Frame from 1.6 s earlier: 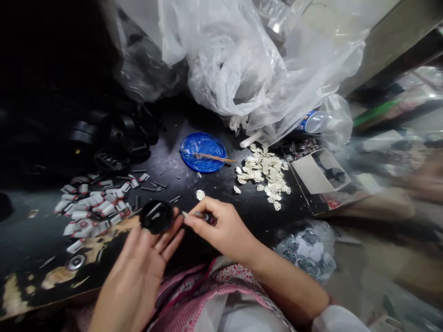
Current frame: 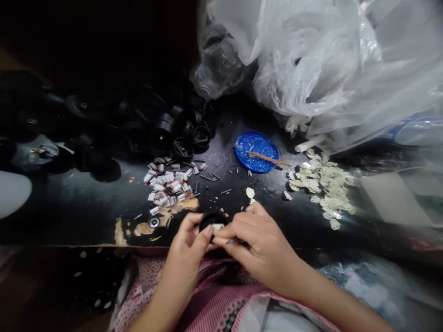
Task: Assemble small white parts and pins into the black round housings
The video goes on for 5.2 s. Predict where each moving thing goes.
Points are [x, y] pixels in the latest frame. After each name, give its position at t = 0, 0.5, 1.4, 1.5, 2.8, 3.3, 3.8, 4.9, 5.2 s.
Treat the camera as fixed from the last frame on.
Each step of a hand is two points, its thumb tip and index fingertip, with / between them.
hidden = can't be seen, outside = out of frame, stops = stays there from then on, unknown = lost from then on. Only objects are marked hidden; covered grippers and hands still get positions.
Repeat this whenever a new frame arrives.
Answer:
small dark metal tool: [235, 242] [205, 187] [206, 192] [215, 202] [210, 220] [213, 236] [214, 250] [210, 247] [217, 227]
left hand: [210, 230]/[204, 225] [148, 251]/[146, 238] [185, 227]/[185, 223] [187, 223]/[189, 216] outside unknown
right hand: [217, 243]/[217, 248] [206, 188]/[206, 186] [209, 194]/[205, 193] [207, 203]/[201, 203] [187, 215]/[181, 222] unknown

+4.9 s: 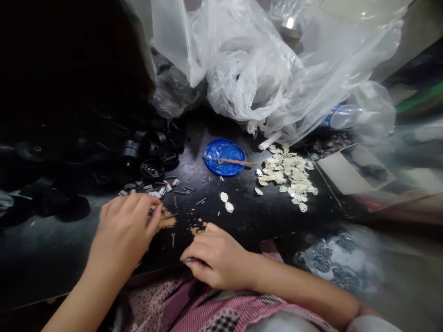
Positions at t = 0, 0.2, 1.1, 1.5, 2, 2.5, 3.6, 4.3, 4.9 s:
small dark metal tool: [192, 261] [195, 240] [206, 179] [198, 184] [188, 176] [211, 211] [219, 206] [158, 232] [165, 242]
bunch of short metal pins: hidden hidden [185, 238] [182, 234] [182, 231] [189, 233] [189, 263] [166, 278] [152, 267]
left hand: [160, 211]/[159, 210] [167, 237]/[165, 244] [176, 223]/[187, 212] [176, 221]/[185, 207] [176, 219]/[185, 205] [182, 224]/[188, 209] [181, 250]/[194, 236] [165, 266]/[173, 251] [144, 261]/[151, 243]
right hand: [189, 263]/[185, 263] [208, 210]/[207, 211] [204, 183]/[205, 185] [198, 189]/[200, 190] [188, 175]/[190, 175] [207, 216]/[205, 218] [218, 208]/[221, 209] [160, 230]/[161, 230] [161, 240]/[160, 240]

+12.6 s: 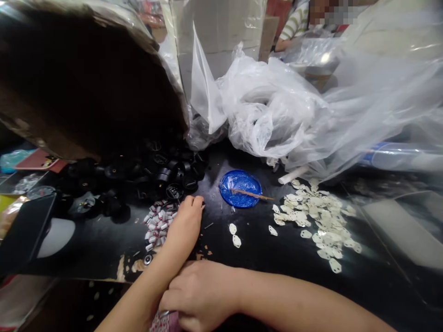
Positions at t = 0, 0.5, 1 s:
right hand: [177, 318]/[166, 307] [173, 214]/[155, 218] [179, 251]/[170, 264]

